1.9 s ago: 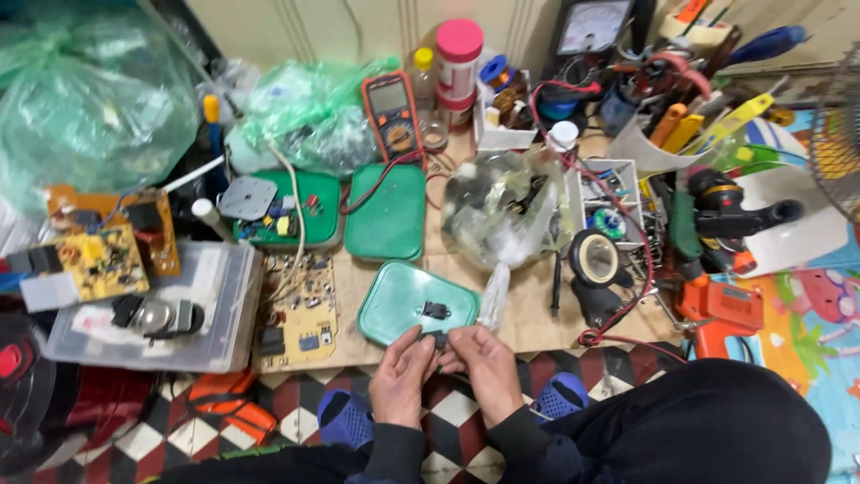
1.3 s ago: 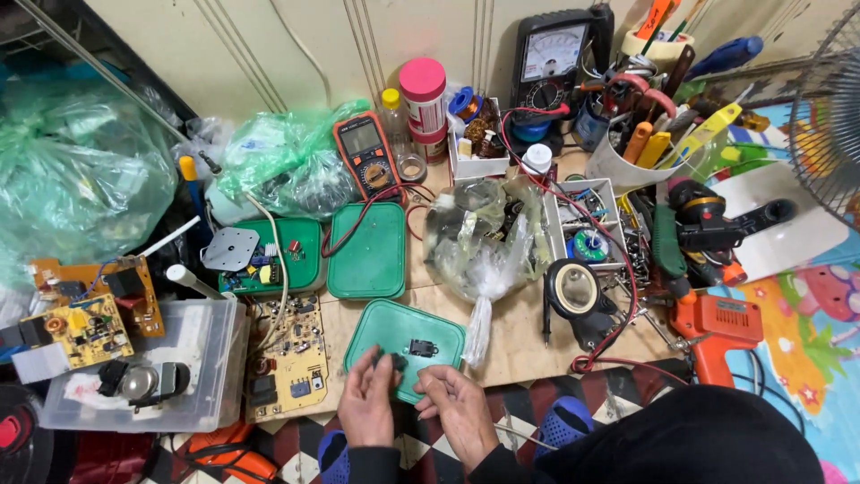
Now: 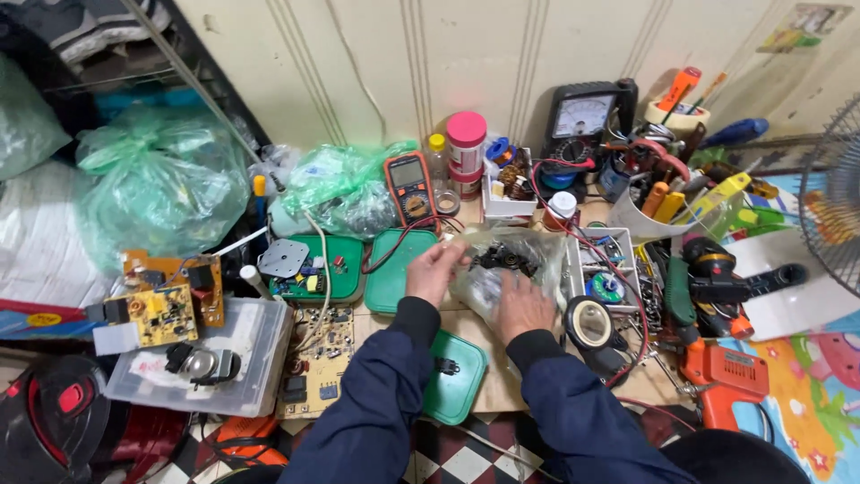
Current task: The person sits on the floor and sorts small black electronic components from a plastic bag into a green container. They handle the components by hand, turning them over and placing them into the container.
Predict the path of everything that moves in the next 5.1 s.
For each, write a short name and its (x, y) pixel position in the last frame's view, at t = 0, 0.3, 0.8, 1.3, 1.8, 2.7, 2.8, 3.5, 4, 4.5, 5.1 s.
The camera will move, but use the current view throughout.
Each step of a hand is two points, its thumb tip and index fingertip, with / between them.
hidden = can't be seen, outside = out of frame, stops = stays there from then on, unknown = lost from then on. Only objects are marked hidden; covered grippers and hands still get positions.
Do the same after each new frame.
clear knotted plastic bag of parts: (494, 288) (509, 279) (520, 291) (471, 313) (440, 332) (421, 339) (416, 338) (423, 336) (430, 337) stops
left hand: (465, 247)/(464, 250) (461, 256)/(460, 259) (413, 277)/(453, 259) (387, 326)/(410, 304) (394, 339)/(408, 323) (388, 367)/(373, 337) (397, 367)/(379, 339) (386, 367)/(381, 345) (384, 367)/(380, 346) (387, 368)/(386, 347) (387, 367)/(387, 346)
right hand: (499, 304)/(508, 275) (520, 280)/(523, 269) (533, 257)/(516, 247) (478, 277)/(461, 263) (445, 302)/(442, 271) (400, 353)/(384, 330) (402, 355)/(383, 332) (408, 264)/(410, 257) (405, 254)/(405, 246) stops

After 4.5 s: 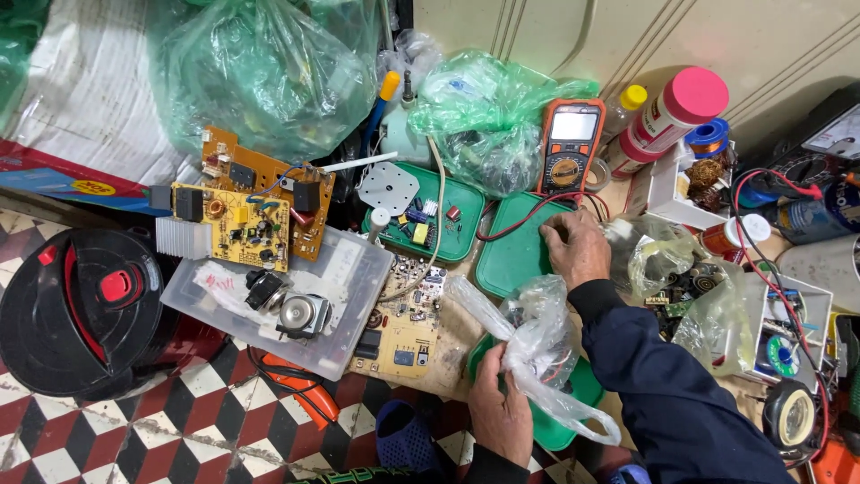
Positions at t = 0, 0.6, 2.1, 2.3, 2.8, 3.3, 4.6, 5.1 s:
clear knotted plastic bag of parts: (540, 336) (540, 334) (539, 333) (538, 333) (537, 335) (542, 336) (526, 348) (523, 349)
left hand: (511, 375)/(510, 345) (513, 374)/(512, 345) (512, 367)/(507, 341) (511, 368)/(509, 341) (511, 367)/(508, 341) (557, 376)/(478, 317) (508, 353)/(497, 337) (493, 348)/(504, 366)
right hand: (546, 231)/(553, 229) (550, 230)/(555, 232) (557, 232)/(565, 220) (553, 236)/(554, 229) (544, 229)/(542, 216) (560, 236)/(559, 226) (564, 242)/(565, 234) (553, 248)/(552, 240)

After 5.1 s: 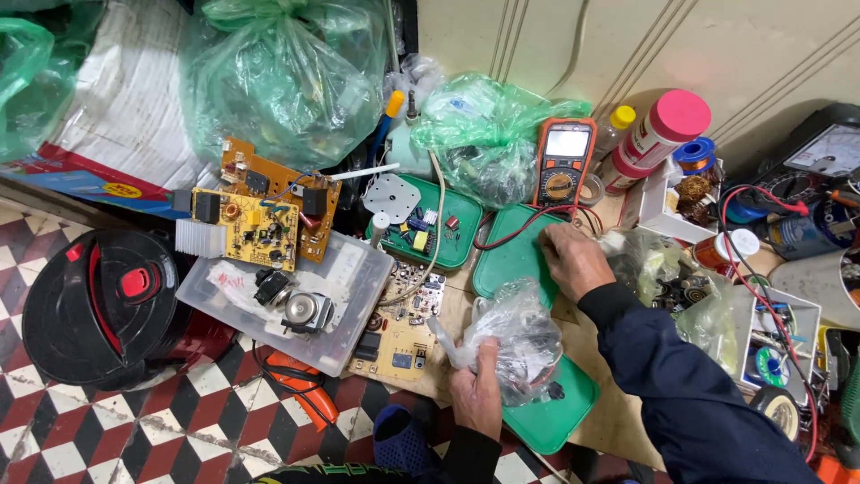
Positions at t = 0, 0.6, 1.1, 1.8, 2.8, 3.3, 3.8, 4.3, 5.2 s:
clear knotted plastic bag of parts: (516, 346) (514, 344) (510, 346) (511, 345) (514, 305) (519, 215) (512, 218) (507, 213) (506, 221)
left hand: (487, 344)/(498, 363) (487, 343)/(496, 373) (481, 343)/(489, 374) (482, 342)/(490, 372) (501, 286)/(511, 309) (508, 214)/(472, 189) (542, 286)/(538, 270) (545, 270)/(537, 262) (569, 389)/(559, 384)
right hand: (546, 251)/(545, 243) (550, 254)/(548, 240) (553, 253)/(554, 249) (543, 263)/(541, 253) (568, 265)/(572, 249) (563, 273)/(567, 262) (613, 390)/(614, 376) (600, 411)/(598, 397) (589, 409)/(588, 388)

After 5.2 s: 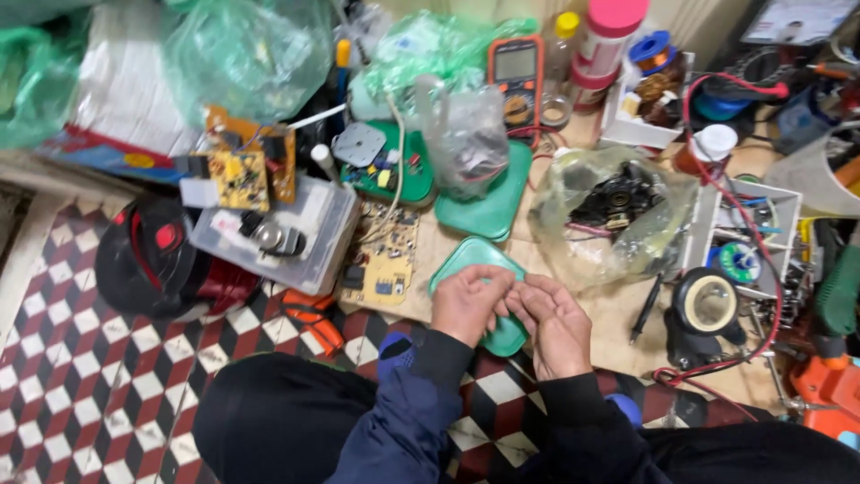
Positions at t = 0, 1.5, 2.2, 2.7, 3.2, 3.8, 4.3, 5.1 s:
left hand: (504, 278)/(502, 278) (91, 362)/(112, 324) (265, 292)/(270, 280) (241, 273)/(263, 275) (236, 268)/(255, 285) (226, 266)/(244, 288) (235, 260)/(248, 276) (216, 282)/(213, 293)
right hand: (524, 293)/(527, 278) (411, 303)/(401, 292) (355, 310)/(350, 306) (313, 312)/(310, 308) (322, 309)/(318, 306) (316, 306)/(314, 302) (316, 266)/(309, 277) (325, 299)/(327, 300)

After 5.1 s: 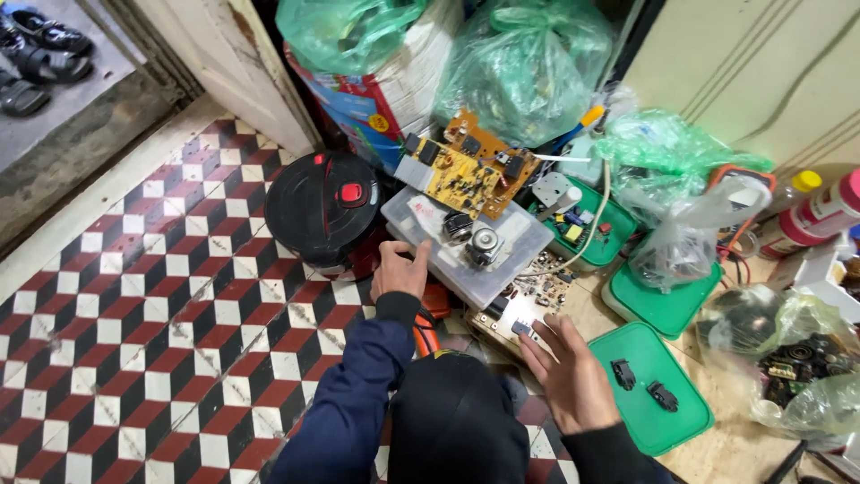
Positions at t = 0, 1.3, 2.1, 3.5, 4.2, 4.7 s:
small black electronic component: (662, 397) (662, 397) (661, 406) (669, 433) stops
left hand: (426, 246)/(405, 253) (693, 430)/(706, 429) (672, 406)/(659, 370) (688, 422)/(687, 427) (705, 434)/(710, 442) (699, 427)/(705, 432)
right hand: (569, 323)/(543, 320) (785, 441)/(784, 426) (701, 418)/(718, 409) (734, 452)/(728, 442) (749, 466)/(739, 455) (748, 466)/(738, 460)

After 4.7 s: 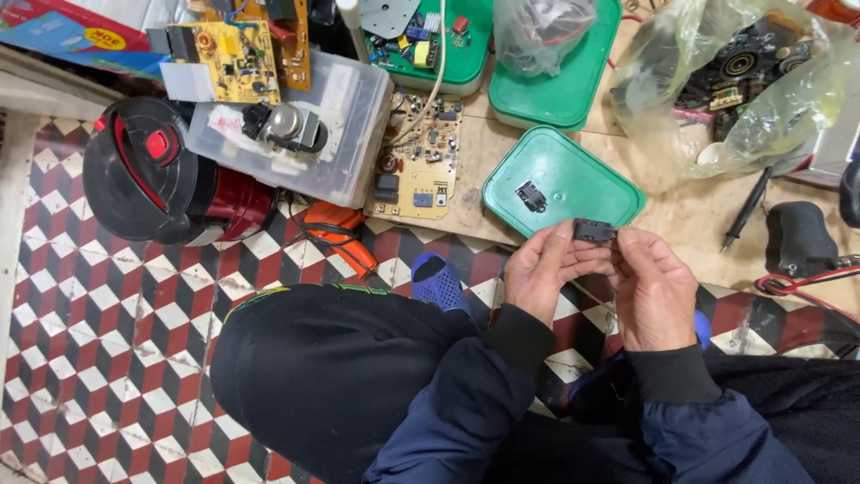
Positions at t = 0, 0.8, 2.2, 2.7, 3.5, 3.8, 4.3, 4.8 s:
small black electronic component: (594, 231) (615, 232) (655, 230) (659, 230) (657, 232) (654, 233) stops
left hand: (567, 228)/(584, 225) (578, 233)/(577, 226) (600, 237)/(576, 206) (577, 212)/(581, 206) (570, 208)/(580, 207) (575, 216)/(575, 209) (567, 206)/(579, 209) (563, 205)/(578, 208)
right hand: (631, 240)/(622, 238) (627, 234)/(617, 235) (616, 224)/(605, 218) (613, 225)/(607, 214) (618, 223)/(607, 214) (626, 220)/(607, 213) (614, 223)/(604, 215) (615, 223)/(606, 214)

